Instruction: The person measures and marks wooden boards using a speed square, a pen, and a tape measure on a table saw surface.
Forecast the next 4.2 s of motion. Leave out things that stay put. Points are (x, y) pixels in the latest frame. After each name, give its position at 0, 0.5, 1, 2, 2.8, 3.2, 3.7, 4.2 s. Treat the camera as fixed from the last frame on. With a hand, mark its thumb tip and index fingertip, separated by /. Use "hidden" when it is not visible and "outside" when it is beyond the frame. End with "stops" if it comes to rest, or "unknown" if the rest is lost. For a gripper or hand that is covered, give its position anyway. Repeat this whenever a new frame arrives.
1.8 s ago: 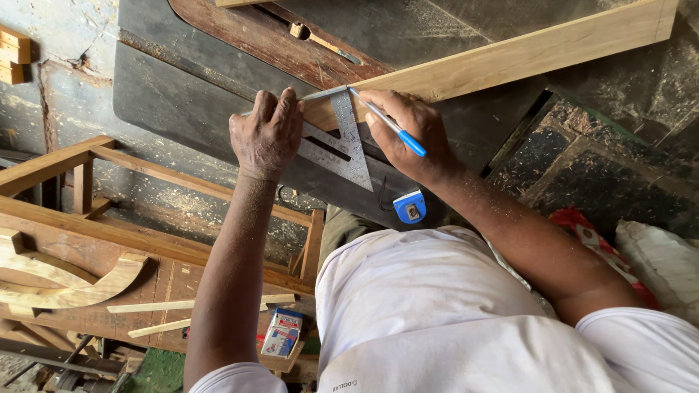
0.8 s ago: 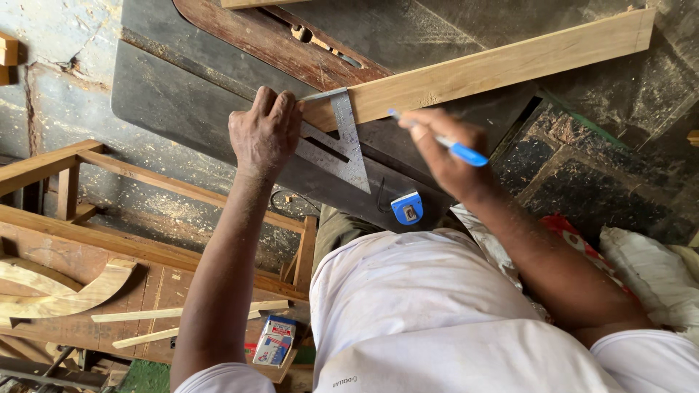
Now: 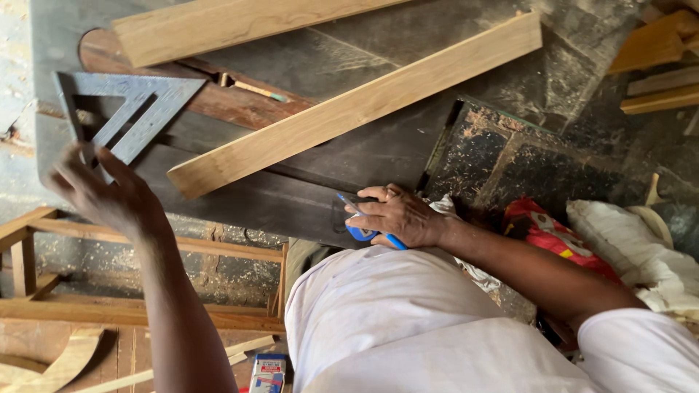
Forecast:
metal speed square: (122, 112) (110, 129) stops
blue and white pen: (376, 223) (388, 214) (461, 189) (555, 26) (562, 40) (563, 43) (559, 52) (588, 49)
blue tape measure: (360, 227) (373, 225) (430, 224) (277, 156) (363, 133) (373, 132) (376, 128) (353, 129)
left hand: (94, 154)/(86, 153) (383, 234)/(359, 192) (452, 228)/(428, 204) (266, 148)/(268, 148) (353, 119)/(349, 118) (359, 118)/(355, 122) stops
right hand: (377, 245)/(353, 225) (376, 247)/(372, 213) (445, 216)/(437, 205) (532, 28)/(532, 26) (550, 31)/(544, 31) (552, 33)/(544, 34) (553, 36)/(544, 34) (565, 41)/(554, 46)

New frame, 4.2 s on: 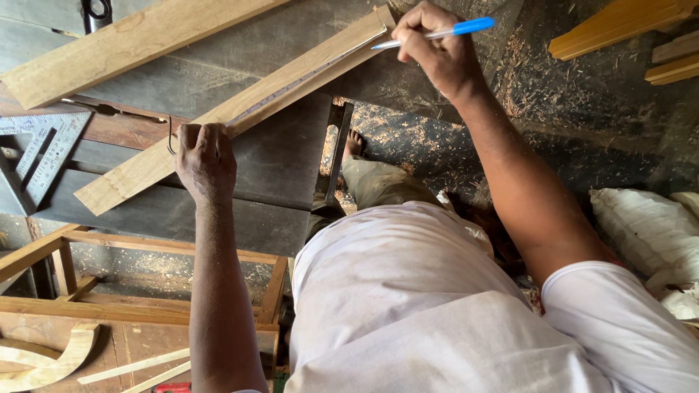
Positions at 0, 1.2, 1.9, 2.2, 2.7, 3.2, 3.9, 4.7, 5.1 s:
blue and white pen: (434, 35) (413, 41) (429, 51) (351, 94) (207, 157) (199, 158) (199, 158) (213, 154) (214, 152)
blue tape measure: (214, 140) (216, 138) (204, 147) (151, 206) (132, 197) (126, 186) (115, 191) (126, 187) (126, 186)
left hand: (221, 125)/(219, 131) (222, 128)/(219, 130) (213, 131)/(209, 135) (169, 191)/(165, 193) (157, 180)/(148, 187) (150, 173)/(142, 173) (145, 176)/(137, 181) stops
right hand: (404, 30)/(400, 36) (381, 45)/(383, 41) (391, 28)/(386, 25) (320, 99)/(322, 92) (190, 163)/(189, 158) (177, 159)/(177, 155) (177, 157)/(174, 150) (186, 158)/(186, 154) (188, 157)/(190, 154)

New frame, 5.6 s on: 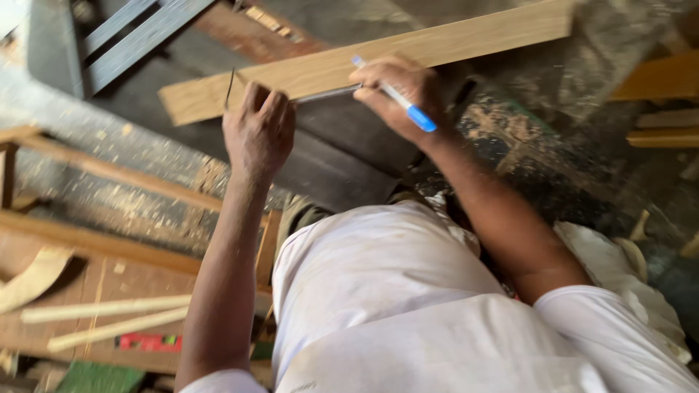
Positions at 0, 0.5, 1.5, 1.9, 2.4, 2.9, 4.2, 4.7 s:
blue and white pen: (394, 94) (600, 27) (600, 23) stops
blue tape measure: (273, 108) (268, 102) (295, 90) (287, 89) (287, 89) (280, 88) (261, 84) (262, 85)
left hand: (293, 105)/(283, 106) (277, 84)/(268, 93) (302, 82)/(294, 84) (300, 80)/(293, 82) (297, 82)/(293, 81) (286, 78)/(276, 81) (269, 75)/(262, 73) (269, 76)/(263, 79)
right hand: (359, 90)/(360, 78) (554, 13)/(553, 8) (568, 12)/(573, 5) unknown

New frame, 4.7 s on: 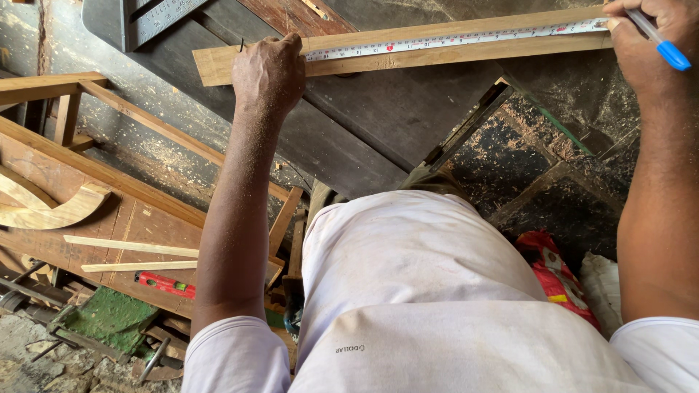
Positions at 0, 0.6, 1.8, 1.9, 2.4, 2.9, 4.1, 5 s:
blue and white pen: (655, 36) (653, 35) (654, 37) (656, 38) (653, 40) (525, 40) (513, 50) (526, 45)
right hand: (625, 28)/(615, 24) (624, 29)/(614, 21) (627, 33)/(617, 21) (629, 31)/(620, 19) (605, 12)/(590, 17) (484, 31)/(485, 31) (471, 44)/(474, 40) (483, 33)/(480, 34)

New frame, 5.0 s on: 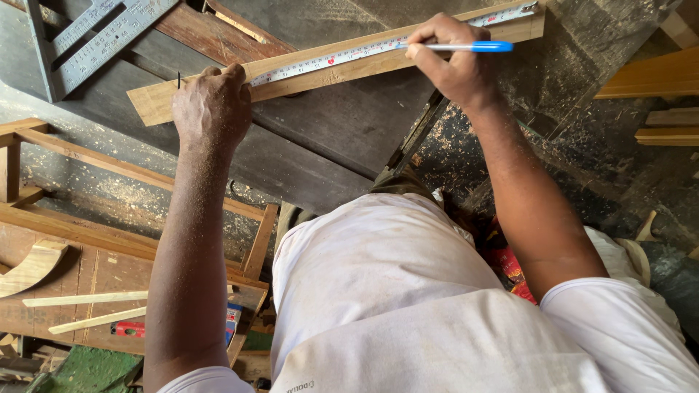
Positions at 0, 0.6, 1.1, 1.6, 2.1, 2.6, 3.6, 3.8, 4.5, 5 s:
metal speed square: (87, 35) (87, 35) (87, 35) (87, 35) (87, 35) (87, 35) (87, 35) (87, 35) (87, 35) (85, 20)
blue and white pen: (459, 47) (549, 48) (425, 47) (417, 46) (416, 47) (415, 44) (414, 44) (431, 35) (419, 57) (426, 57)
blue tape measure: (232, 87) (219, 99) (186, 107) (181, 95) (179, 95) (188, 101) (193, 100) (220, 119) (313, 168) (313, 168)
left hand: (243, 82)/(235, 84) (233, 84)/(223, 91) (209, 92)/(195, 98) (203, 85)/(185, 93) (201, 86)/(186, 91) (206, 89)/(195, 93) (209, 86)/(201, 91) (236, 103)/(222, 109) (203, 116)/(182, 92) (41, 46)/(37, 43)
right hand: (417, 40)/(415, 41) (536, 23)/(537, 23) (397, 42)/(401, 40) (393, 39)/(394, 39) (393, 40)/(391, 37) (393, 40)/(396, 41) (394, 39)/(395, 39) (405, 35)/(400, 32) (393, 76)/(394, 33) (402, 79)/(402, 27)

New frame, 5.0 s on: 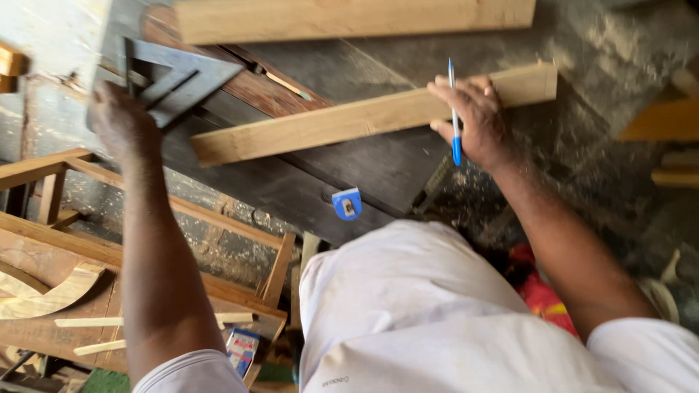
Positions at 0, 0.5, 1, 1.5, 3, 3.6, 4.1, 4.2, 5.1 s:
metal speed square: (169, 79) (344, 111) (427, 128) (422, 131) (411, 137) (343, 144) (282, 188) stops
blue and white pen: (454, 111) (464, 108) (462, 107) (464, 107) (462, 115) (523, 160) (475, 183) (474, 173) (569, 107)
left hand: (122, 95)/(118, 92) (260, 99)/(272, 93) (378, 104)/(371, 96) (376, 102)/(360, 106) (378, 102)/(362, 105) (289, 121)/(288, 134) (241, 188)/(239, 205) (239, 187)/(239, 204) (358, 207)/(335, 182)
right hand: (432, 128)/(434, 87) (436, 127)/(443, 86) (439, 128)/(446, 88) (438, 128)/(447, 89) (444, 109)/(441, 105) (498, 147)/(497, 139) (454, 185)/(457, 177) (459, 186)/(458, 177) (552, 133)/(557, 124)

